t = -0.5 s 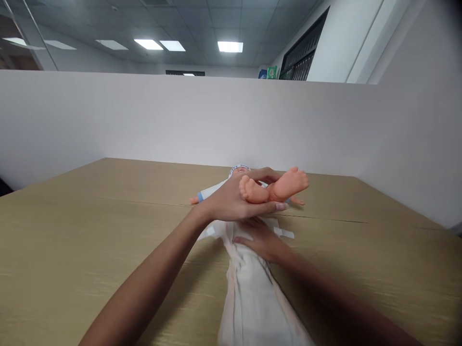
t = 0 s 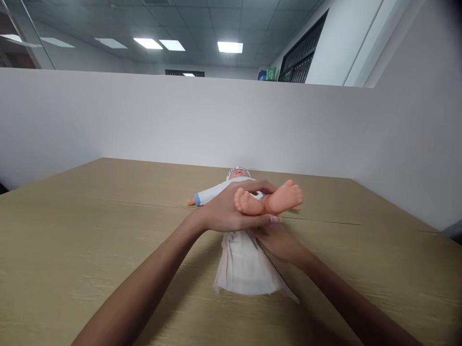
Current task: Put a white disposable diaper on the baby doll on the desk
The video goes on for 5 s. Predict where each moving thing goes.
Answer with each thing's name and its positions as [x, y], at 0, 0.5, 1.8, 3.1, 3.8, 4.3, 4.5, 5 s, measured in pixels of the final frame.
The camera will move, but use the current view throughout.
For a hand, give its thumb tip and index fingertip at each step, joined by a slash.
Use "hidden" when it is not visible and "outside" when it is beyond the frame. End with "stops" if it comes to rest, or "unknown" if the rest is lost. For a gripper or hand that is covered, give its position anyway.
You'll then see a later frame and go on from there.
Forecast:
baby doll in white outfit: [242, 188] [248, 211] [243, 209] [243, 236] stops
white disposable diaper: [250, 280] [256, 270] [246, 253] [242, 243] [241, 247] [242, 249] stops
left hand: [280, 223]/[284, 203] [243, 284]/[255, 252] [228, 274]/[233, 266] [226, 213]/[225, 214] [274, 230]/[266, 223] [275, 242]/[265, 223] [274, 242]/[265, 223] [271, 243]/[266, 215]

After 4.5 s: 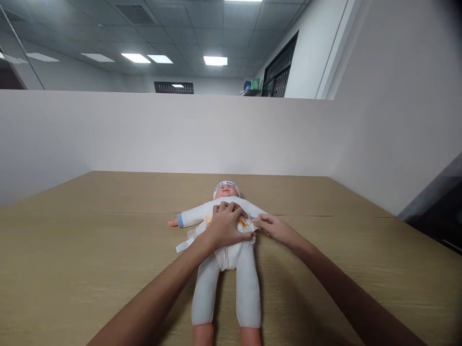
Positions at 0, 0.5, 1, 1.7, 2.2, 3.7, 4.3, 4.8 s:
left hand: [254, 236]/[247, 220] [250, 236]/[246, 213] [193, 233]/[189, 233] [220, 212]/[213, 225] [212, 214]/[208, 220] [222, 264]/[220, 262] [218, 251]/[210, 244] [218, 250]/[217, 257]
right hand: [252, 220]/[261, 230] [247, 239]/[239, 222] [237, 227]/[233, 225] [212, 223]/[220, 225] [221, 213]/[222, 210] [233, 271]/[231, 269] [240, 254]/[247, 254] [237, 258]/[238, 258]

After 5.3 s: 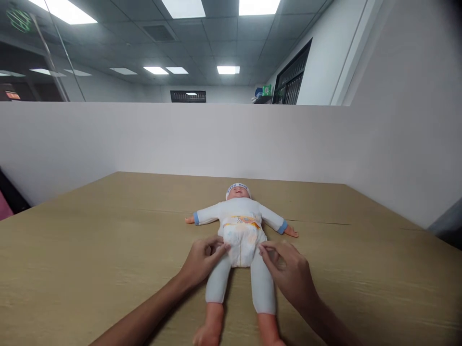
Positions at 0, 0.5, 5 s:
baby doll in white outfit: [241, 232] [241, 233] outside
left hand: [229, 245]/[228, 251] [216, 218]/[214, 211] outside
right hand: [263, 250]/[262, 250] [267, 222]/[269, 211] unknown

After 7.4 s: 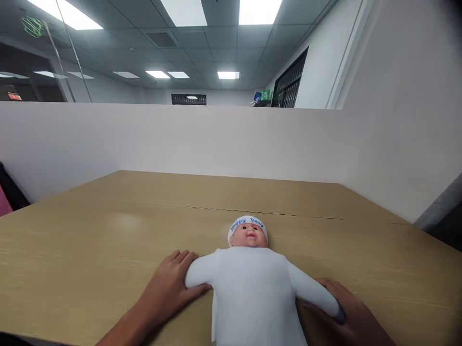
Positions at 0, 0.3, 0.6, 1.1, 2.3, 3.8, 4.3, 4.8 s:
baby doll in white outfit: [255, 312] [251, 274] [246, 235] [243, 215] [243, 204] stops
white disposable diaper: hidden hidden hidden hidden hidden [261, 335] [253, 330] [253, 335]
left hand: [211, 285]/[201, 269] [216, 248]/[205, 238] [218, 218]/[209, 210] [213, 203]/[208, 196] [217, 224]/[215, 211] unknown

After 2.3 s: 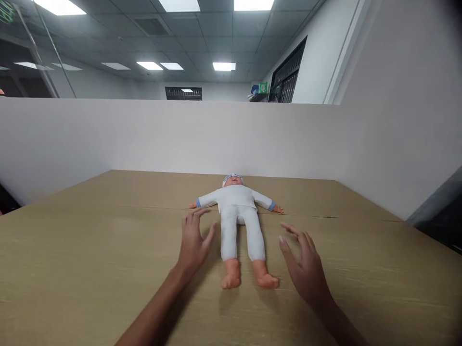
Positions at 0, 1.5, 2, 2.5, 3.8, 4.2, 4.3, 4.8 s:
baby doll in white outfit: [238, 207] [238, 207] [238, 207] [238, 207] [228, 189] [228, 189] [230, 190] [234, 207]
white disposable diaper: hidden [256, 336] [249, 333] [248, 339] hidden [233, 249] stops
right hand: [283, 245]/[282, 229] outside unknown

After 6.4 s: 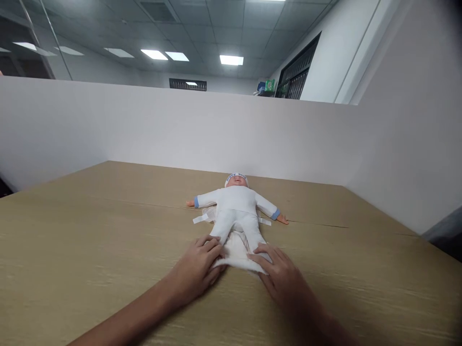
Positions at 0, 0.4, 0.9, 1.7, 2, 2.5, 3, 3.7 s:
baby doll in white outfit: [237, 210] [236, 213] [237, 224] [237, 233] stops
white disposable diaper: [238, 247] [237, 215] [237, 227] [238, 240] [238, 239] [237, 242] [240, 239] [233, 242]
left hand: [224, 266]/[225, 264] [232, 195]/[226, 202] [230, 201]/[227, 212] [265, 227]/[259, 219] [264, 233]/[258, 219] [260, 233]/[257, 218] [255, 221]/[253, 203] [198, 238]/[191, 242]
right hand: [264, 270]/[248, 257] [252, 202]/[255, 210] [250, 209]/[248, 214] [271, 238]/[278, 241] [272, 236]/[281, 248] [248, 212]/[255, 221] [255, 241]/[249, 219] [221, 220]/[231, 221]

